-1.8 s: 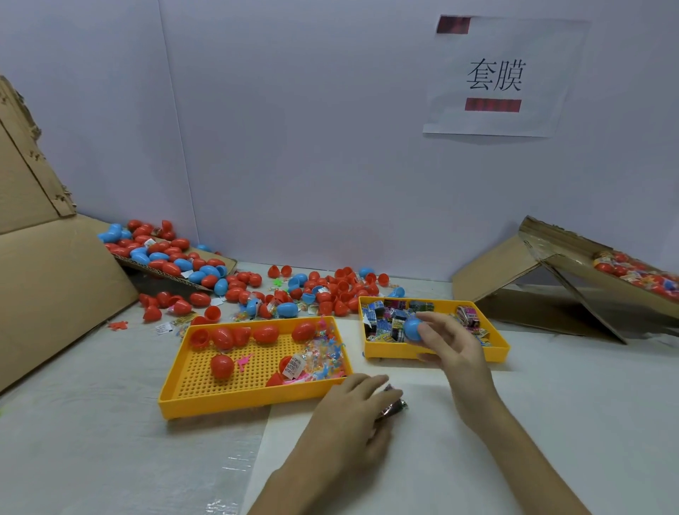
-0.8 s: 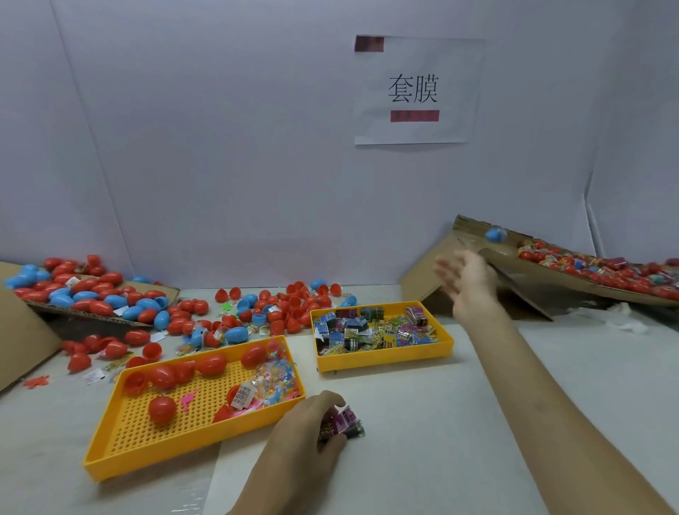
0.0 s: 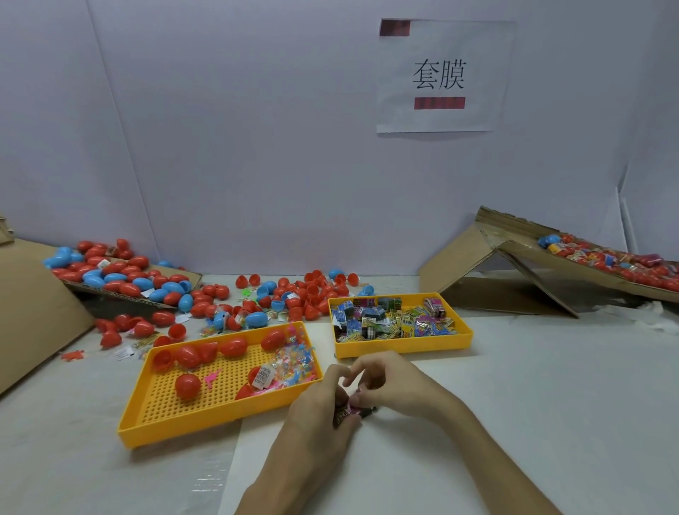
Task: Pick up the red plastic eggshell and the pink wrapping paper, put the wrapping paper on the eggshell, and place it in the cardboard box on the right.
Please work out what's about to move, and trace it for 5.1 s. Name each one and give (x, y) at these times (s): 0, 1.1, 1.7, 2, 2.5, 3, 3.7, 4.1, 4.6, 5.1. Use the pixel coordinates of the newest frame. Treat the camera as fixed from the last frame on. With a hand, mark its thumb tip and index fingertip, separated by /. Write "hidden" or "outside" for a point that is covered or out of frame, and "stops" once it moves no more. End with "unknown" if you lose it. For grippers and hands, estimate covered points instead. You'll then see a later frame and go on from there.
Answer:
pink wrapper sleeve: (355, 404) (371, 365) (360, 390) (357, 391) (340, 364) (335, 369) (332, 379) (332, 378) (337, 382) (353, 369)
left hand: (363, 414)/(363, 382) (366, 394)/(354, 377) (345, 373)/(345, 376) (348, 388)/(356, 387) (335, 370)/(336, 376) (330, 376)/(330, 383) (330, 375)/(318, 394) (327, 370)/(321, 387) (330, 376)/(323, 388) (350, 372)/(340, 379)
right hand: (351, 400)/(345, 387) (370, 353)/(370, 342) (343, 369)/(341, 358) (341, 366)/(340, 353) (333, 372)/(340, 362) (339, 367)/(333, 370) (335, 376)/(336, 377) (334, 371)/(327, 372) (334, 368)/(327, 382) (347, 358)/(343, 370)

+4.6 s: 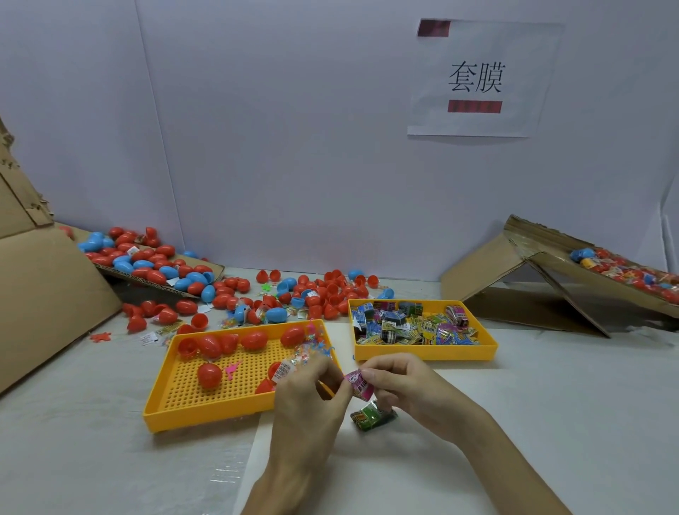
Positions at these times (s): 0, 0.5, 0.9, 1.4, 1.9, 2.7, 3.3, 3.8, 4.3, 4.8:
pink wrapper sleeve: (360, 384) (377, 373) (382, 355) (381, 355) (381, 357) (390, 341) (379, 344) (375, 347) (375, 351) (374, 354)
red plastic egg: (254, 341) (254, 341) (256, 339) (259, 336) (272, 321) (362, 346) (362, 347) (361, 352) stops
left hand: (352, 377)/(345, 389) (373, 375)/(362, 382) (274, 316)/(275, 305) (258, 342)/(266, 320) (282, 323)/(275, 301) (369, 355)/(362, 329) (369, 351)/(361, 330) (370, 360)/(365, 336) (371, 364)/(360, 337) (372, 364)/(364, 341)
right hand: (357, 370)/(348, 383) (371, 361)/(367, 373) (382, 346)/(375, 352) (383, 345)/(377, 350) (380, 348)/(377, 353) (393, 334)/(387, 341) (385, 338)/(375, 344) (385, 348)/(378, 339) (376, 353)/(377, 345) (376, 352)/(376, 345)

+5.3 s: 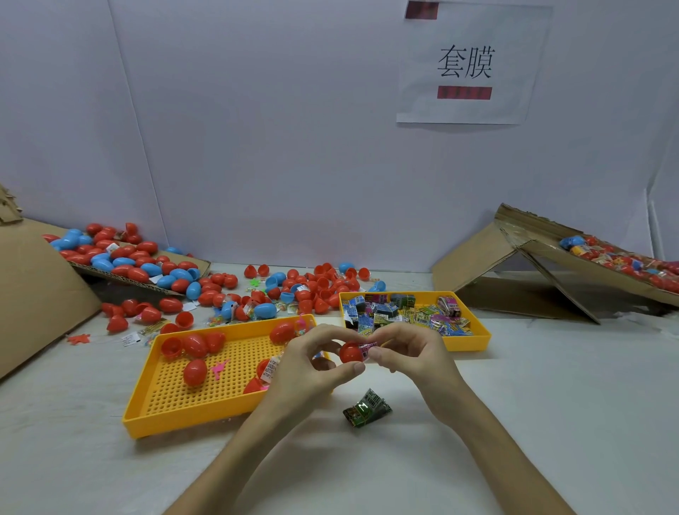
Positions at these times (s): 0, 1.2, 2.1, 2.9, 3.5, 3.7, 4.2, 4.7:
pink wrapper sleeve: (366, 350) (376, 308) (370, 312) (368, 312) (364, 316) (365, 314) (367, 316) (371, 312)
red plastic egg: (353, 354) (376, 317) (371, 321) (367, 323) (364, 324) (365, 323) (366, 325) (372, 323)
left hand: (364, 359)/(365, 336) (366, 313)/(375, 313) (364, 323)/(364, 310) (369, 322)/(366, 316) (372, 323)/(365, 313) (369, 322)/(363, 304) (369, 321)/(367, 315) (363, 321)/(367, 312)
right hand: (365, 351)/(365, 341) (378, 335)/(385, 308) (374, 339)/(381, 312) (372, 339)/(373, 308) (372, 339)/(370, 313) (372, 337)/(372, 311) (371, 340)/(372, 316) (374, 336)/(378, 309)

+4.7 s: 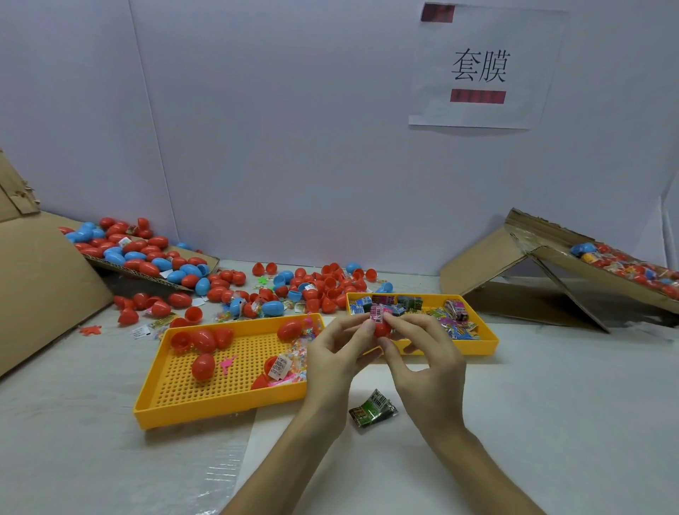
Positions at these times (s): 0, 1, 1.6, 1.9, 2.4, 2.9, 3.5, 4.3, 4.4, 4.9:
pink wrapper sleeve: (380, 313) (375, 317) (374, 318) (374, 318) (376, 319) (377, 318) (376, 320) (373, 321) (373, 321) (372, 327)
right hand: (383, 337)/(387, 310) (381, 338)/(383, 320) (381, 339)/(385, 321) (378, 340)/(384, 311) (381, 337)/(384, 308) (383, 339)/(384, 316) (381, 337)/(385, 313) (381, 337)/(385, 316) (382, 338)/(384, 320) (392, 324)/(387, 309)

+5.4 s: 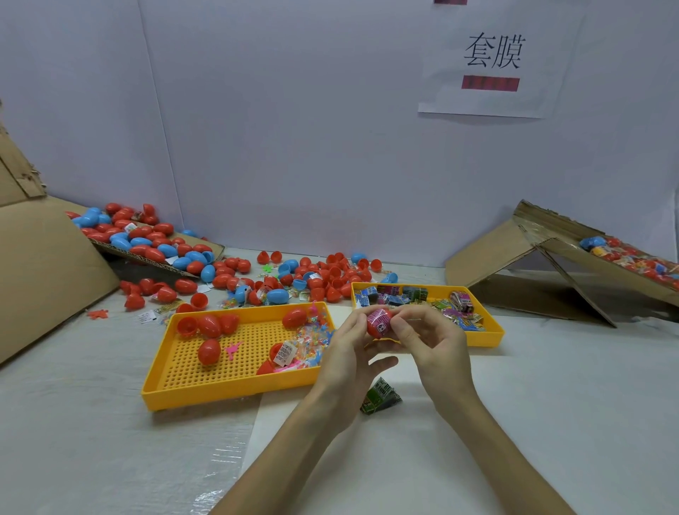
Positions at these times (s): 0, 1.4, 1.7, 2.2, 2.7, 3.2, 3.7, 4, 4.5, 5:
pink wrapper sleeve: (381, 322) (385, 325) (390, 323) (390, 325) (393, 321) (391, 325) (396, 313) (454, 292) (477, 227) hidden
red plastic egg: (379, 324) (383, 326) (388, 326) (388, 327) (390, 322) (388, 324) (394, 311) (454, 297) (476, 231) hidden
small stack of green wrappers: (380, 397) (380, 397) (380, 397) (380, 397) (380, 397) (380, 397) (380, 397) (386, 397) (395, 397) (400, 386)
left hand: (366, 310)/(395, 313) (367, 308)/(390, 313) (384, 312)/(394, 318) (388, 315)/(397, 323) (381, 313)/(395, 310) (378, 312)/(398, 308) (374, 304)/(383, 287) (415, 377)/(421, 358) (391, 393)/(430, 357) (405, 386)/(421, 345)
right hand: (394, 318)/(391, 315) (392, 320)/(382, 306) (396, 317)/(387, 312) (395, 321)/(395, 325) (405, 313)/(390, 309) (401, 316)/(385, 313) (411, 313)/(400, 304) (454, 300)/(452, 289) (484, 231)/(473, 227) (420, 314)/(412, 318)

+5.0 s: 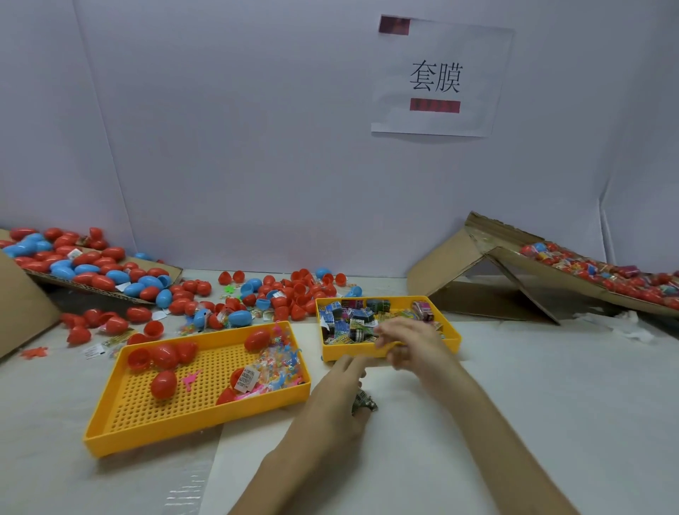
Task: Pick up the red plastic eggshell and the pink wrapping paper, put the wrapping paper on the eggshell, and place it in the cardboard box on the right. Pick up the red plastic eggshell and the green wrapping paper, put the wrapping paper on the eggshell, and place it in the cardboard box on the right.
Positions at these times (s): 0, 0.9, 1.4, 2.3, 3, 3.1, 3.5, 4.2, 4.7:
red plastic egg: (258, 341) (258, 341) (258, 341) (263, 339) (269, 336) (278, 326) (333, 336) (341, 352) (349, 367)
green wrapper sleeve: hidden (351, 397) (372, 364) (364, 359) (377, 358) (376, 361) (372, 361) (370, 353) (367, 363)
left hand: (369, 401)/(382, 358) (371, 394)/(369, 353) (373, 386)/(369, 359) (294, 345)/(271, 327) (283, 335)/(278, 319) (286, 332)/(291, 310) (342, 340)/(337, 316) (335, 329)/(341, 340) (351, 344)/(357, 353)
right hand: (381, 326)/(373, 332) (351, 386)/(348, 371) (372, 353)/(371, 345) (371, 347)/(368, 339) (374, 360)/(372, 330) (373, 363)/(373, 331) (365, 358)/(370, 327) (381, 343)/(370, 311) (383, 341)/(363, 324)

